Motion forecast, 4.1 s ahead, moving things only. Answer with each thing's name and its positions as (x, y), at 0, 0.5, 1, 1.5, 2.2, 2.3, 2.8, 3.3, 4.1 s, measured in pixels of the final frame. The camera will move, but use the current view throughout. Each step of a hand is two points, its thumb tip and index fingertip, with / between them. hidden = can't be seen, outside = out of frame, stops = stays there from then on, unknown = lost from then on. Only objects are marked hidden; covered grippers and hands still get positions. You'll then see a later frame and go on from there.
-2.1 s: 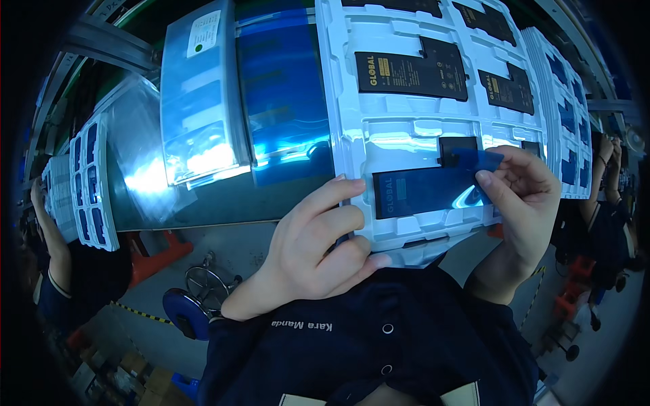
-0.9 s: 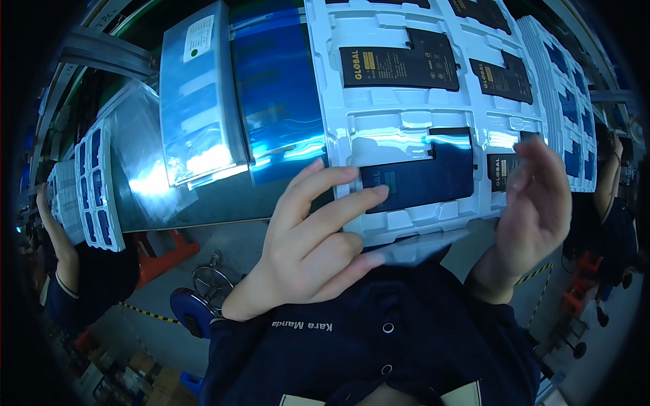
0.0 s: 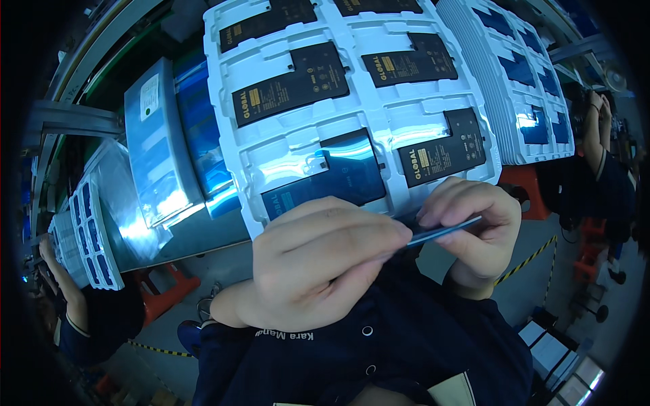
blue protective film: (432, 234) (443, 256) (456, 153) (446, 155) (441, 158) (440, 156) (426, 164) stops
blue protective film: hidden hidden hidden hidden hidden hidden (351, 238) (291, 194) (314, 90)
clear backing sheet: (416, 242) (403, 269) (423, 230) (421, 225) (425, 226) (425, 226) (361, 265) (292, 227) (250, 205)
left hand: (387, 249)/(393, 230) (411, 284)/(382, 259) (393, 235)/(396, 221) (392, 234)/(393, 215) (392, 238)/(388, 228) (392, 236)/(391, 226) (299, 267)/(336, 199) (265, 206)/(245, 161) (272, 201)/(236, 153)
right hand: (439, 248)/(442, 217) (473, 250)/(482, 220) (492, 144)/(493, 116) (485, 147)/(486, 119) (475, 154)/(478, 124) (475, 149)/(487, 111) (430, 239)/(404, 227) (358, 182)/(349, 152) (352, 62)/(350, 38)

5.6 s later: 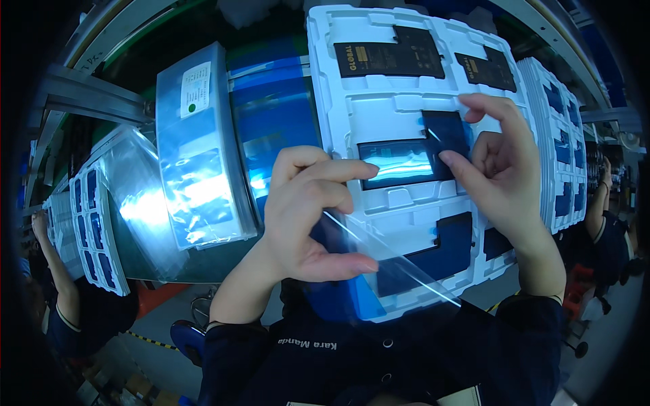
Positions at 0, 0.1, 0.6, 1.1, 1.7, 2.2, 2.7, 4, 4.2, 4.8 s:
blue protective film: hidden hidden hidden hidden hidden hidden hidden (535, 168) (536, 137) (554, 143)
clear backing sheet: (371, 272) (374, 266) (352, 259) (342, 252) (362, 242) (361, 238) (361, 238) (518, 181) (518, 159) (530, 152)
left hand: (377, 270)/(343, 204) (362, 255)/(329, 198) (318, 225)/(304, 178) (307, 215)/(298, 174) (356, 199)/(335, 174) (358, 199)/(335, 172) (359, 195)/(335, 172) (520, 173)/(505, 103) (505, 165)/(507, 81) (531, 153)/(529, 120)
right hand: (455, 159)/(462, 110) (454, 163)/(459, 120) (449, 161)/(451, 145) (445, 160)/(445, 147) (463, 154)/(461, 150) stops

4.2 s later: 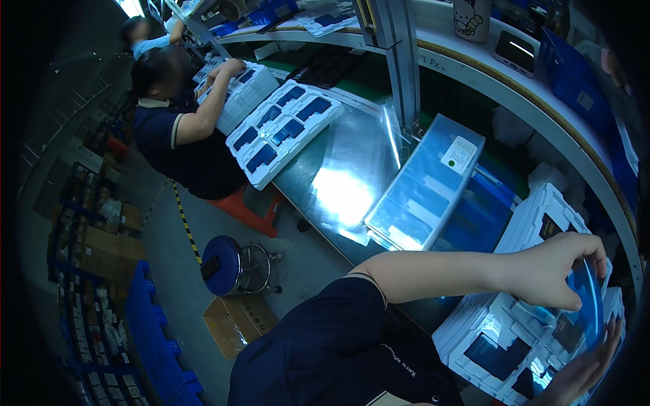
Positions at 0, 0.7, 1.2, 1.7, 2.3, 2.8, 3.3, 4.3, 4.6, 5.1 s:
blue protective film: (589, 310) (592, 322) (596, 311) hidden (577, 325) (567, 332) (565, 331) (563, 330) stops
blue protective film: hidden hidden hidden hidden (523, 236) (524, 239) (525, 241) (528, 246) (569, 309) (576, 237)
clear backing sheet: (576, 320) (577, 329) (563, 321) (562, 323) (551, 233) (554, 231) (555, 234) (559, 239) (580, 309) (567, 263)
left hand: (571, 313)/(593, 277) (583, 317)/(591, 303) (580, 316)/(584, 296) (595, 303)/(590, 290) (567, 183)/(566, 219) (569, 185)/(565, 221) unknown
right hand: (592, 350)/(612, 335) (596, 331)/(609, 317) unknown

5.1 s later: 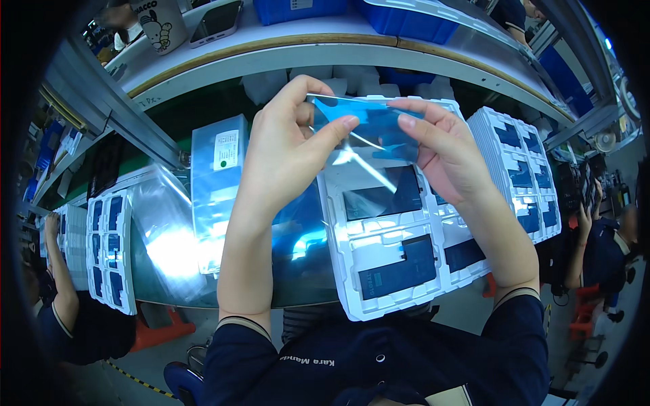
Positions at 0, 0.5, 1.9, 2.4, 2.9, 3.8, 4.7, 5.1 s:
blue protective film: (366, 122) (382, 132) (369, 129) (366, 134) (366, 135) (363, 134) (379, 124) (379, 124)
clear backing sheet: (364, 157) (254, 205) (170, 224) stops
clear sheet with blue films: (300, 228) (300, 228) (300, 228) (300, 228) (300, 228) (300, 228) (287, 131) (308, 159)
left hand: (348, 125)/(331, 103) (238, 173)/(235, 168) (343, 198)/(317, 122) (334, 203)/(317, 121) (335, 206)/(324, 127) (286, 184)/(278, 138) (289, 147)/(280, 108) (324, 184)/(326, 112)
right hand: (404, 120)/(391, 105) (419, 121)/(407, 128) (397, 117)/(397, 107) (392, 120)/(397, 107) (393, 122)/(396, 108) (391, 131)/(394, 117) (363, 190)/(355, 139) (376, 174)/(363, 128)

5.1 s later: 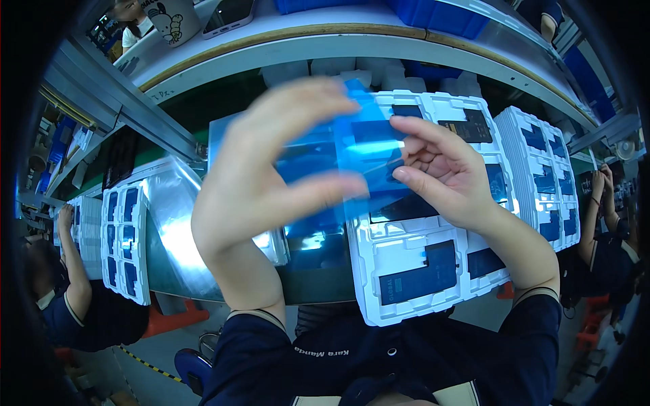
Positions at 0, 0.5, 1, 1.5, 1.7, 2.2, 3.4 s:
blue protective film: hidden (366, 152) (391, 142) (487, 92) (465, 120) (462, 129) (461, 130)
clear sheet with blue films: (330, 157) (336, 140) (339, 136) (301, 140) (291, 131) (265, 100) (260, 105)
left hand: (347, 190)/(351, 111) (330, 155)/(316, 110) (376, 145)/(354, 135) (266, 92)/(273, 94) (225, 92)/(235, 82) (193, 98)/(226, 94) (194, 116)/(229, 102)
right hand: (402, 178)/(391, 128) (419, 157)/(415, 148) (442, 139)/(432, 128) (505, 103)/(504, 90) (484, 116)/(485, 103) (481, 126)/(483, 111) (477, 128)/(479, 115)

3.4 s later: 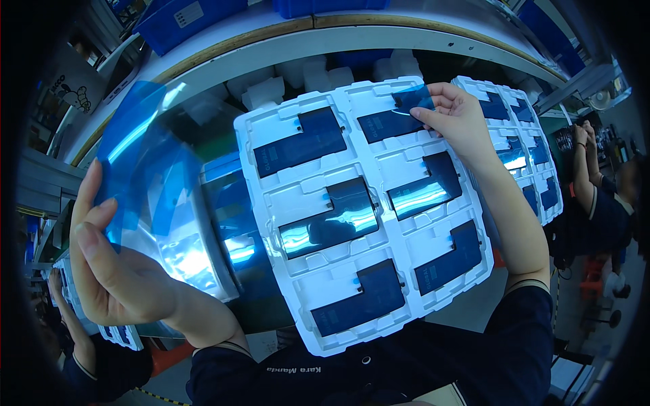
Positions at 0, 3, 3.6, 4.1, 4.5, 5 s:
white plastic battery tray: (380, 205) (511, 194) (524, 180) (519, 149) (515, 143) (525, 155)
blue protective film: (362, 306) (488, 268) (507, 234) (512, 204) (508, 195) (525, 215)
blue protective film: (451, 264) (542, 257) (541, 234) (544, 195) (541, 189) (550, 202)
blue protective film: (332, 227) (481, 191) (504, 177) (499, 153) (495, 143) (513, 163)
blue protective film: (427, 193) (543, 198) (543, 188) (534, 153) (531, 145) (539, 158)
blue protective film: (302, 147) (467, 130) (496, 128) (480, 104) (476, 97) (494, 110)
blue protective film: (396, 119) (527, 137) (533, 143) (516, 110) (514, 105) (525, 116)
clear sheet with blue films: (152, 167) hidden hidden hidden hidden (320, 367)
right hand: (415, 113)/(417, 96) (537, 280)/(542, 243) (548, 239)/(544, 224) (551, 203)/(555, 195) (548, 195)/(553, 192) (443, 333)/(498, 253)

